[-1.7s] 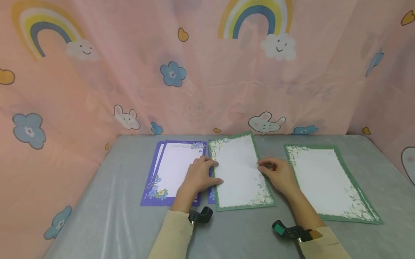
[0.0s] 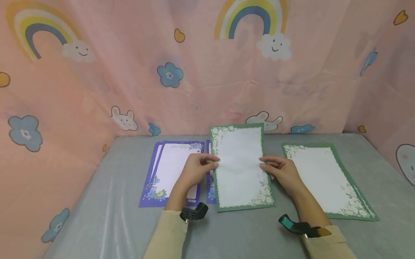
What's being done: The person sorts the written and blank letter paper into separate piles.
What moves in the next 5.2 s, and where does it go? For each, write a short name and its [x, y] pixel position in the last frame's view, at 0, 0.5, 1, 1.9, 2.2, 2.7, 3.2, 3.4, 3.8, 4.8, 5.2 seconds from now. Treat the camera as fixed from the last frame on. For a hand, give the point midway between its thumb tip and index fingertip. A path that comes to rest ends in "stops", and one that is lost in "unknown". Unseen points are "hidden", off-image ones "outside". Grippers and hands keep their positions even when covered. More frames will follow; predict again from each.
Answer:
green-bordered letter paper: [241, 167] [239, 171] [240, 171] [248, 167] [255, 170] [284, 169] [324, 167] [335, 174] [331, 179] [323, 181] [320, 181]
left hand: [225, 162] [224, 163] [224, 163] [230, 155] [237, 157] [262, 156] [299, 156] [309, 159] [308, 167] [303, 169] [303, 168]
right hand: [265, 162] [265, 162] [265, 160] [275, 153] [283, 155] [312, 153] [353, 154] [360, 158] unknown

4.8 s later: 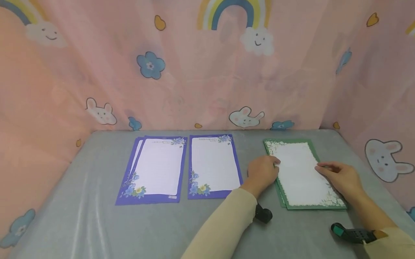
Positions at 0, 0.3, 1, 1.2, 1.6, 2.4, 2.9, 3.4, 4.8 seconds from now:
left hand: [283, 164] [283, 163] [283, 164] [282, 164] [280, 170] [225, 147] [209, 147] [202, 151] [203, 158]
right hand: [321, 167] [322, 167] [320, 167] [320, 168] [314, 168] [253, 141] [236, 137] [244, 150] [243, 153]

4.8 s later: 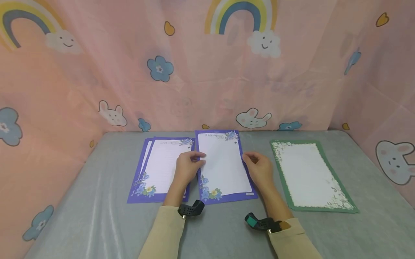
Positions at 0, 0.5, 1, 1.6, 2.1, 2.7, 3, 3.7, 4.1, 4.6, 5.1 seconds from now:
purple-bordered floral letter paper: [224, 165] [223, 161] [223, 162] [224, 164] [221, 163] [209, 165] [193, 163] [172, 164] [168, 166] [163, 166] [161, 167]
left hand: [211, 158] [210, 154] [210, 152] [211, 153] [207, 150] [195, 149] [180, 146] [162, 148] [162, 152] [159, 154] [157, 157]
right hand: [250, 154] [247, 154] [247, 153] [250, 152] [248, 151] [239, 152] [223, 152] [199, 153] [195, 157] [189, 160] [187, 163]

